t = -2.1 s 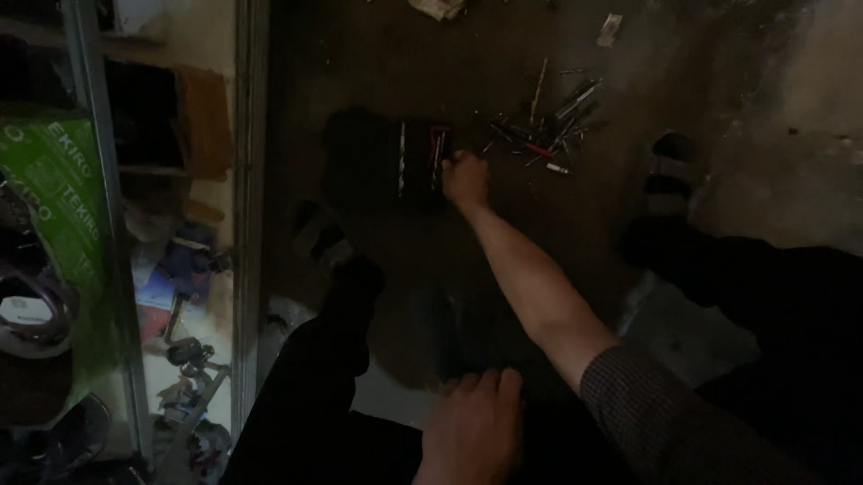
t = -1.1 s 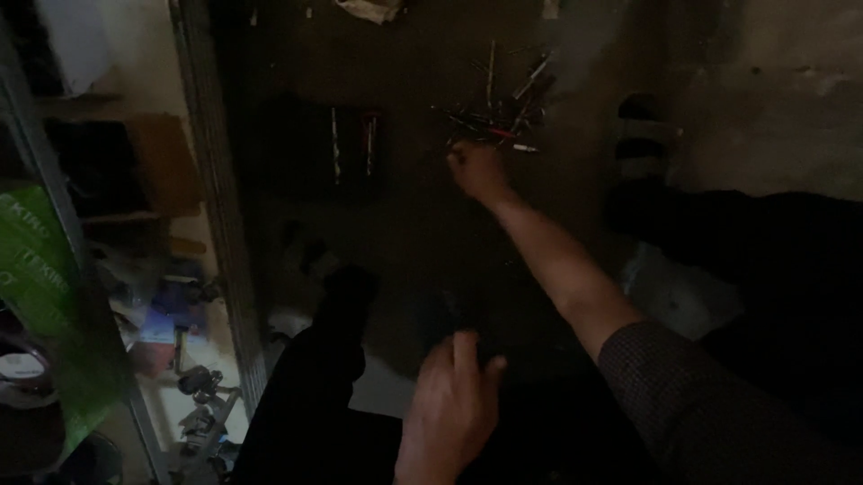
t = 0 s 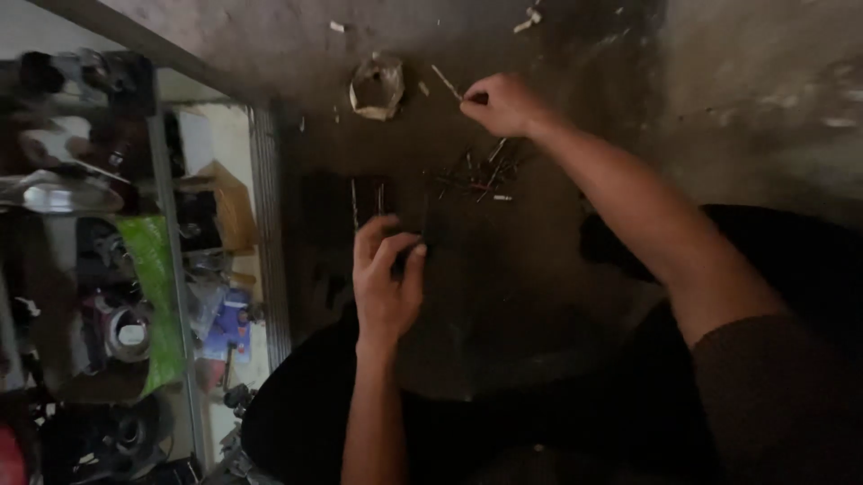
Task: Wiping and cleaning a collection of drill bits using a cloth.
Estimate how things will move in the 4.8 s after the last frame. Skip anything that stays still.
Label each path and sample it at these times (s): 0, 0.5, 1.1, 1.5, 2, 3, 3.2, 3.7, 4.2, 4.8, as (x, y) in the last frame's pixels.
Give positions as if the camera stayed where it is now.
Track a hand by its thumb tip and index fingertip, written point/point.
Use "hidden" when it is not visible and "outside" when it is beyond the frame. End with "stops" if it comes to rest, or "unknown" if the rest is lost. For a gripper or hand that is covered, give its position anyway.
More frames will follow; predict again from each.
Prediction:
dark cleaning cloth: (425, 253) (420, 304) (434, 263) (455, 278) (483, 309) (478, 306) (450, 282) (510, 299) (551, 318) (532, 327)
long gold twist drill bit: (449, 85) (460, 190) (419, 225) (476, 272) (505, 275) (510, 288) (484, 266) (543, 287) (546, 304) (702, 205)
left hand: (419, 244)/(415, 239) (380, 254)/(381, 250) (423, 258)/(427, 219) (435, 265)/(437, 248) (462, 292)/(483, 279) (432, 275)/(485, 252) (415, 265)/(453, 249) (497, 287)/(511, 264) (535, 308)/(548, 292) (514, 292)/(535, 289)
right hand: (466, 107)/(469, 98) (494, 239)/(484, 227) (468, 277)/(457, 262) (484, 315)/(478, 282) (528, 306)/(505, 313) (536, 333)/(528, 312) (536, 326)/(520, 308) (551, 334)/(548, 309) (602, 321)/(586, 299) (743, 244)/(713, 236)

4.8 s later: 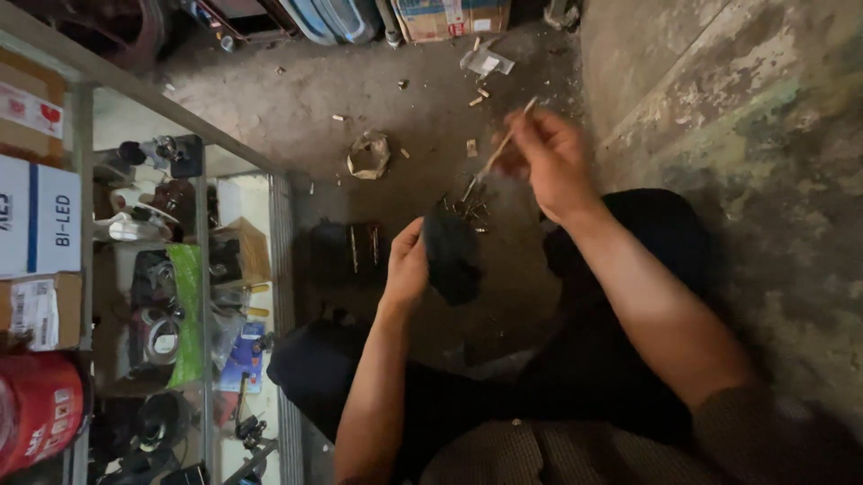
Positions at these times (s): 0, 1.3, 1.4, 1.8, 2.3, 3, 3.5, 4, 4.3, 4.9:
dark cleaning cloth: (452, 253) (450, 268) (453, 264) (410, 233) (437, 254) (416, 244) (383, 232) (425, 244) (374, 234) (398, 236)
long gold twist drill bit: (507, 139) (432, 210) (425, 212) (402, 217) (411, 205) (415, 191) (422, 193) (394, 218) (403, 222) (409, 253)
left hand: (433, 227)/(447, 225) (429, 227)/(444, 226) (427, 225)/(438, 219) (395, 218)/(405, 210) (401, 224)/(425, 214) (378, 217)/(411, 208) (343, 218)/(370, 198) (403, 225)/(414, 222) (336, 219)/(352, 203) (370, 222)/(381, 206)
right hand: (507, 136)/(497, 140) (434, 219)/(438, 211) (433, 224)/(432, 218) (433, 234)/(423, 241) (439, 219)/(441, 218) (446, 209)/(447, 227) (452, 204)/(448, 222) (427, 236)/(430, 230) (433, 237)/(435, 247) (416, 261)/(423, 257)

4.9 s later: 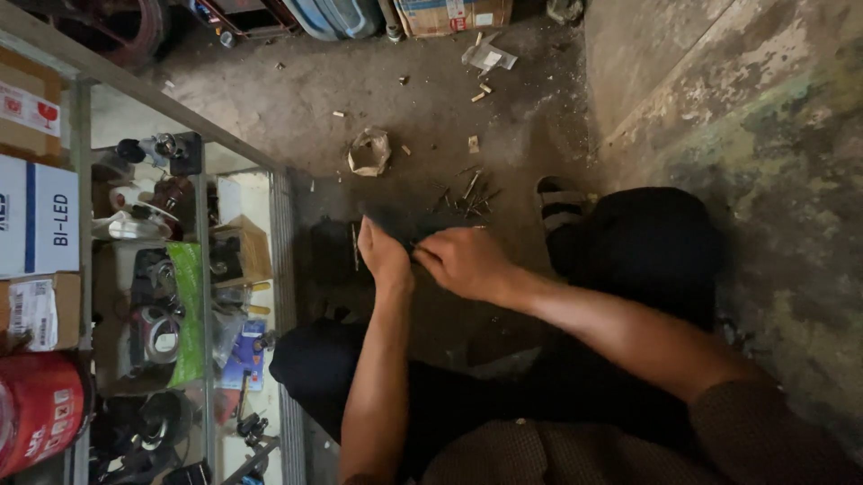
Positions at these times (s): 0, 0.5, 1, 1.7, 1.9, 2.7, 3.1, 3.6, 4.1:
dark cleaning cloth: (401, 229) (389, 230) (380, 223) (402, 239) (412, 234) (461, 254) (458, 260) (461, 266) (455, 253)
long gold twist drill bit: (411, 245) (403, 230) (404, 211) (404, 216) (408, 215) (453, 220) (451, 210) (456, 201) (483, 174)
left hand: (371, 214)/(383, 198) (366, 211)/(381, 204) (371, 214)/(370, 207) (388, 216)/(396, 214) (399, 218)/(408, 221) (451, 241)/(454, 248) (446, 243)/(460, 246) (449, 243)/(462, 249) (443, 236)/(456, 234)
right hand: (419, 254)/(426, 250) (426, 243)/(424, 261) (432, 232)/(429, 246) (431, 233)/(431, 249) (434, 233)/(434, 252) (452, 207)/(445, 210) (449, 207)/(438, 203) (459, 196)/(449, 182) (485, 165)/(475, 157)

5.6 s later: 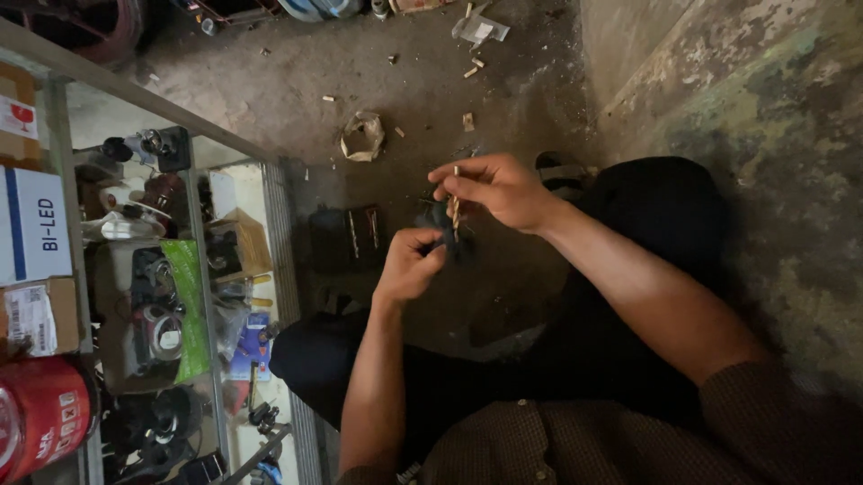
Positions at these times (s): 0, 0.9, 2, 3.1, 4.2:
dark cleaning cloth: (449, 237) (453, 245) (451, 252) (445, 251) (407, 217)
long gold twist drill bit: (456, 203) (444, 221) (433, 242) (447, 260) (413, 215)
left hand: (442, 249)/(450, 250) (443, 258)/(440, 261) (436, 248)/(440, 251) (436, 243)/(436, 251) (398, 216)/(396, 199)
right hand: (451, 185)/(435, 179) (442, 201)/(431, 198) (428, 234)/(424, 225) (428, 233)/(425, 228) (426, 233)/(430, 229)

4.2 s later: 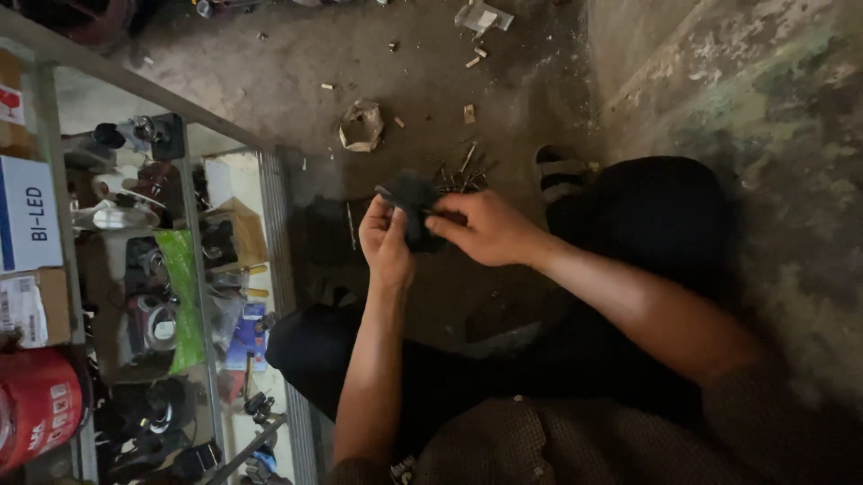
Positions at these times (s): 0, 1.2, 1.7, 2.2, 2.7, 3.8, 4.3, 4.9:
dark cleaning cloth: (411, 209) (394, 213) (387, 219) (394, 218) (411, 215) (441, 220) (461, 225) (462, 232)
long gold twist drill bit: (418, 207) (412, 202) (402, 204) (400, 196) (403, 205) (423, 196) (451, 197) (456, 185)
left hand: (402, 208)/(400, 191) (370, 200)/(371, 203) (362, 199)/(360, 191) (376, 201)/(388, 194) (403, 212)/(408, 208) (434, 223)/(435, 217) (455, 232)/(455, 229) (453, 234)/(458, 230)
right hand: (431, 225)/(434, 222) (435, 210)/(433, 221) (433, 214)/(432, 218) (433, 209)/(431, 230) (433, 217)/(437, 238) (435, 192)/(440, 184) (446, 185)/(440, 183) (453, 172)/(443, 166)

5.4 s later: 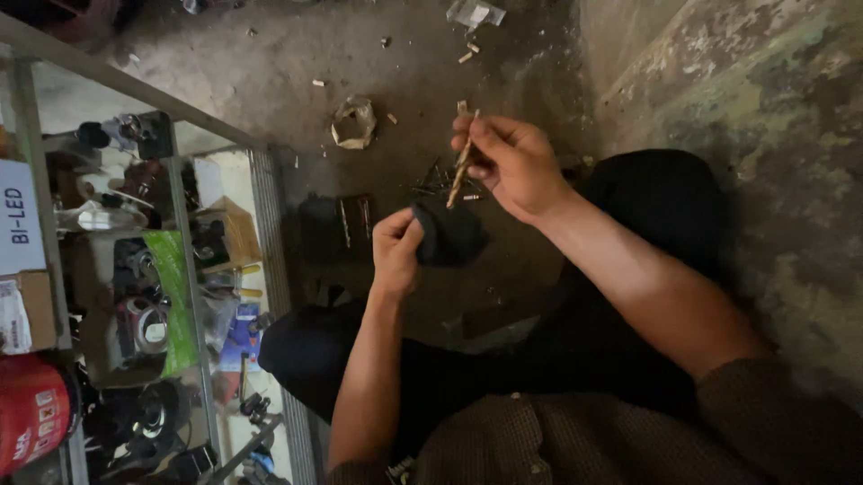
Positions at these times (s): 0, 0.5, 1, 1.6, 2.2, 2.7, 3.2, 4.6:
dark cleaning cloth: (449, 233) (433, 232) (444, 242) (457, 246) (461, 245) (456, 238) (447, 250) (398, 211)
long gold twist drill bit: (461, 162) (445, 177) (448, 182) (447, 205) (441, 227) (440, 226) (445, 251) (390, 224)
left hand: (423, 219)/(435, 215) (413, 212)/(419, 209) (436, 230)/(443, 222) (436, 248)/(446, 245) (440, 243)/(448, 246) (433, 238)/(445, 238) (434, 237)/(441, 247) (371, 201)/(383, 190)
right hand: (482, 124)/(460, 125) (466, 141)/(447, 146) (449, 160)/(441, 163) (450, 167)/(431, 166) (429, 205)/(427, 200) (438, 190)/(422, 189) (426, 223)/(420, 215) (415, 242)/(414, 243)

